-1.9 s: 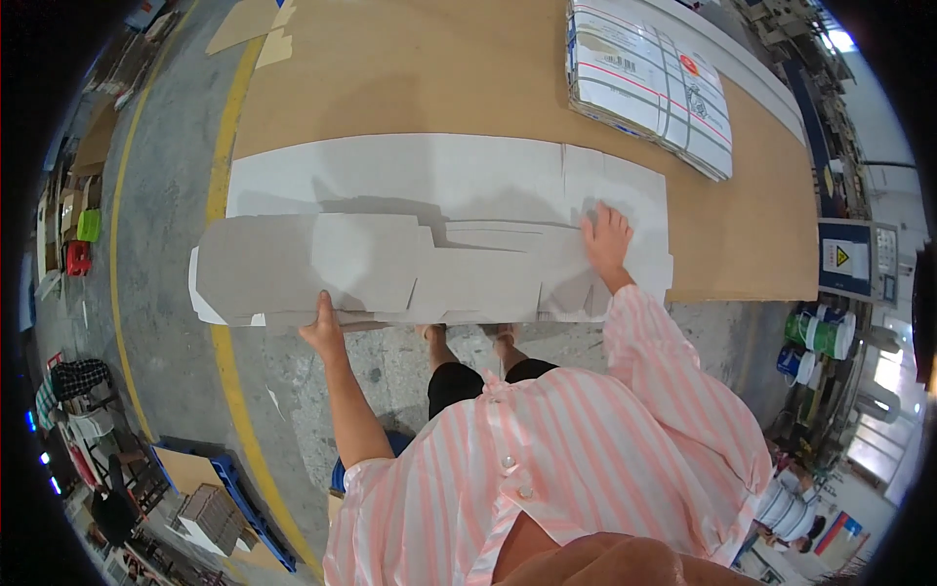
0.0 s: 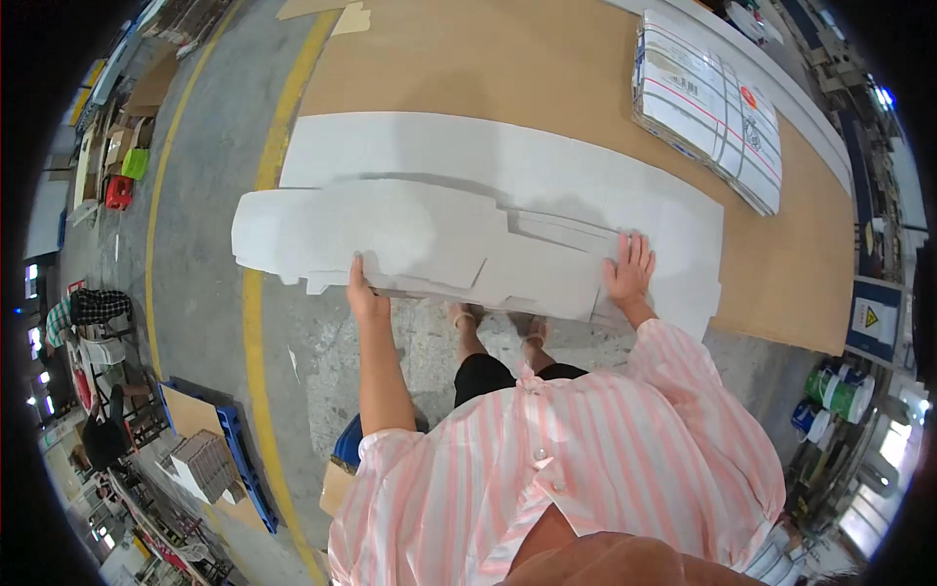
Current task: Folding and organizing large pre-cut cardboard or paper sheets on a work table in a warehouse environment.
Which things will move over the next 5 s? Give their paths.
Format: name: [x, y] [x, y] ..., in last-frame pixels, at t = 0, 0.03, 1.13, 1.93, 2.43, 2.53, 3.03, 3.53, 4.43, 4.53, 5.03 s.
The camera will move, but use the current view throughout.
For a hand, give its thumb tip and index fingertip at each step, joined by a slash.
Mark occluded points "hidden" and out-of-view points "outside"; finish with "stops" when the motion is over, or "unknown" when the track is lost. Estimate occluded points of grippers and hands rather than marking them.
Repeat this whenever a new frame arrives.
bunch of white die-cut cardboard sheets with a red stripe: [468, 249] [469, 249] [475, 251] [475, 251] [473, 244] [476, 244] [487, 249] [482, 244] [492, 247] stops

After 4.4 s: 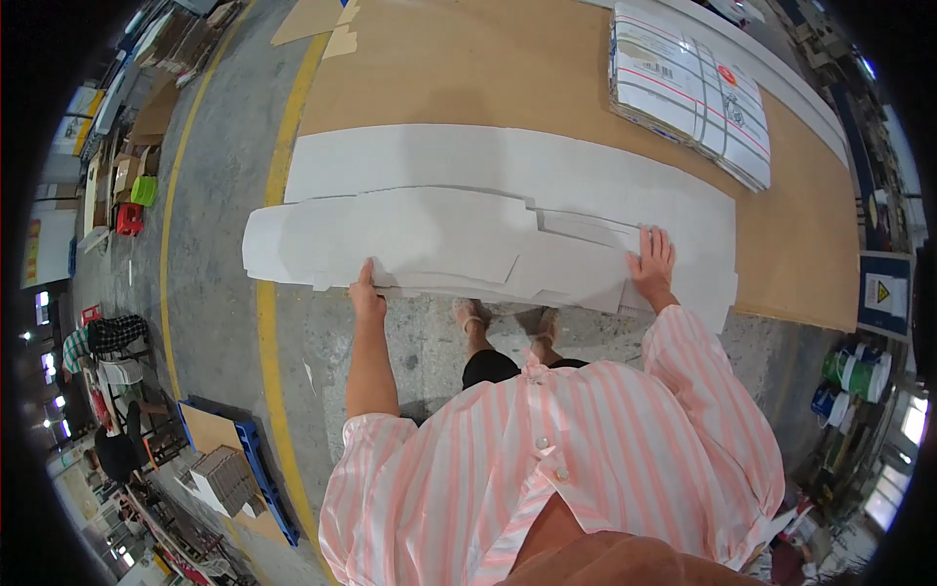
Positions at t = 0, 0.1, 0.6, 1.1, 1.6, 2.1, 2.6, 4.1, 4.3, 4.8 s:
bunch of white die-cut cardboard sheets with a red stripe: [486, 245] [486, 243] [485, 238] [498, 245] [412, 249] [387, 248] [377, 245] [403, 254] [402, 254] [410, 253]
left hand: [368, 261]/[373, 261] [373, 261]/[371, 260] [363, 255]/[363, 256] [375, 262]/[387, 262] [333, 279]/[348, 267] [315, 269]/[323, 264] [322, 266]/[327, 266] [324, 266]/[325, 268] [321, 266]/[324, 268] [305, 262]/[300, 260]
right hand: [630, 255]/[645, 228] [630, 255]/[645, 228] [627, 250]/[643, 223] [638, 248]/[655, 226] [404, 203]/[400, 182] [319, 204]/[320, 195] [320, 201]/[327, 198] [379, 200]/[379, 196] [375, 200]/[373, 196] [387, 189]/[385, 180]

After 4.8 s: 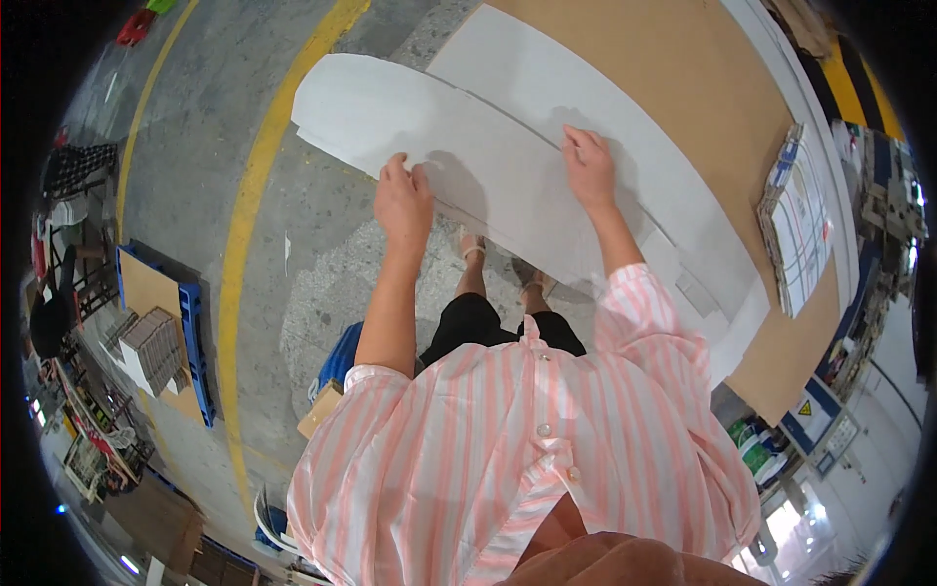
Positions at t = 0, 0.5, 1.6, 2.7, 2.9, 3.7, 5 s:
bunch of white die-cut cardboard sheets with a red stripe: [556, 227] [611, 250] [614, 259] [604, 255] [606, 256] [609, 260] [625, 258]
left hand: [415, 167]/[407, 159] [512, 195]/[507, 188] [469, 163]/[471, 167] [471, 167]/[472, 169] [469, 166]/[471, 169] [467, 171]/[470, 181] [505, 228]/[524, 216]
right hand: [568, 143]/[567, 130] [666, 280]/[668, 270] [682, 300]/[691, 294] [698, 236]/[701, 231] [699, 238]/[702, 233] [718, 231]/[725, 217] [693, 310]/[704, 303]

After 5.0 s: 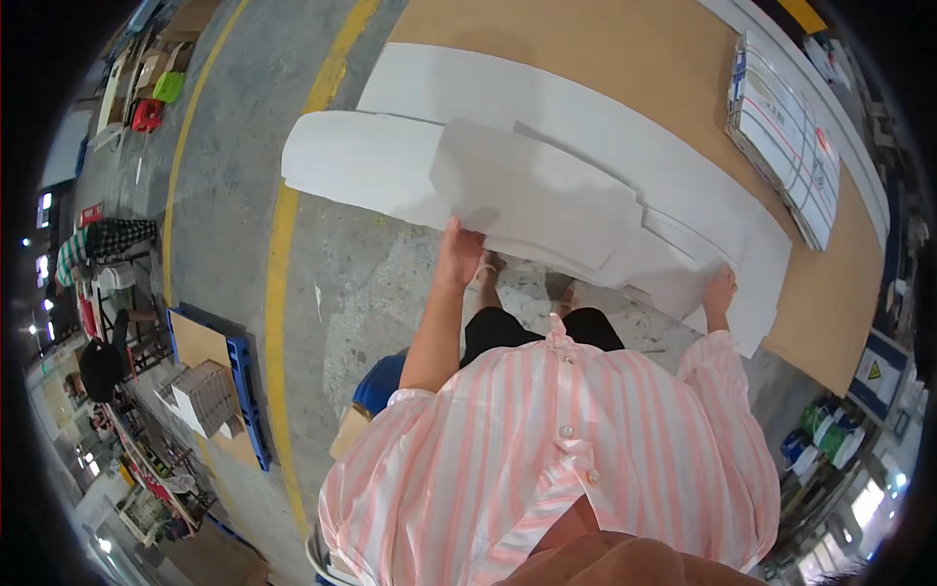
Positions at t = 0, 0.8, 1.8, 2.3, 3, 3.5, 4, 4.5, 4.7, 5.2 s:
left hand: [449, 215]/[471, 204] [461, 203]/[466, 211] [450, 199]/[457, 195] [453, 198]/[451, 195] [462, 172]/[466, 175] [471, 180]/[475, 180] [493, 200]/[514, 193] [503, 207]/[507, 209] [513, 217]/[506, 213] [508, 214]/[513, 218]

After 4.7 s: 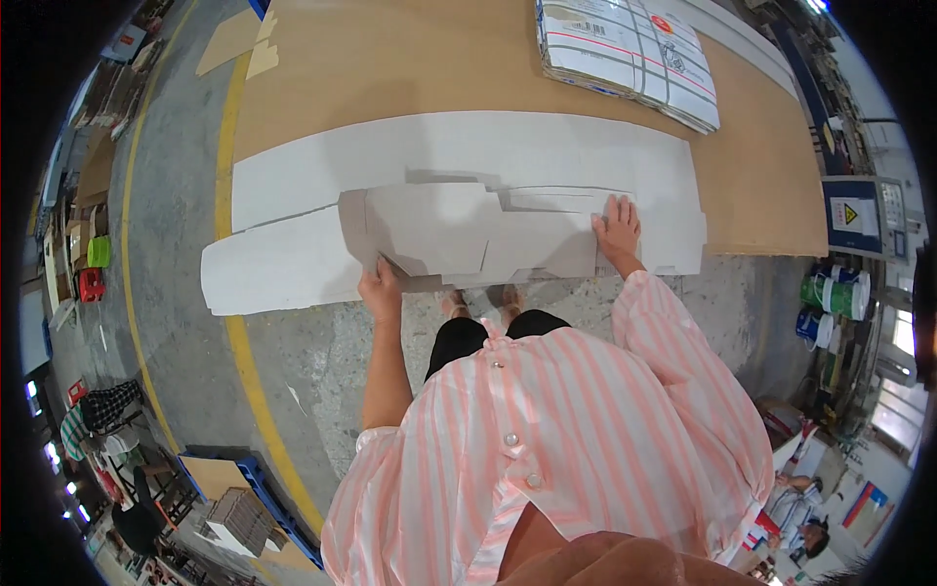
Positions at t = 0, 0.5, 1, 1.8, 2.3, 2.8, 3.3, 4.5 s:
left hand: [385, 260]/[381, 259] [376, 260]/[385, 260] [377, 260]/[380, 265] [364, 256]/[378, 262] [369, 246]/[363, 256] [363, 246]/[357, 261] [346, 243]/[356, 247] [352, 236]/[361, 231]

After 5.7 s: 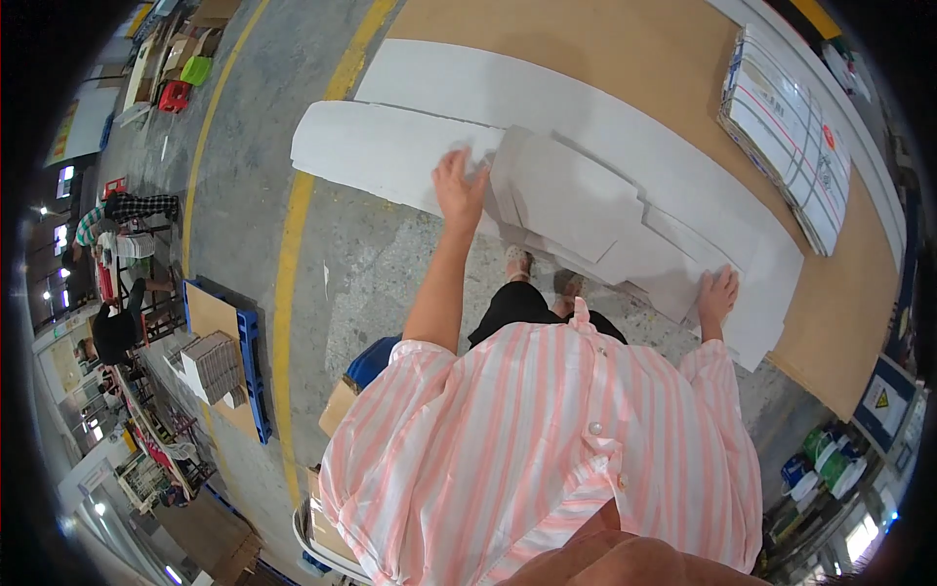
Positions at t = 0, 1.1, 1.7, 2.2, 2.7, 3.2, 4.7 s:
bunch of white die-cut cardboard sheets with a red stripe: hidden [608, 235] [625, 232] [605, 240] [767, 278] [713, 270] [635, 251]
left hand: [485, 168]/[474, 157] [496, 179]/[492, 169] [522, 204]/[545, 206] [566, 237]/[556, 228] [723, 320]/[741, 292] [701, 297]/[700, 263] [597, 245]/[588, 231]

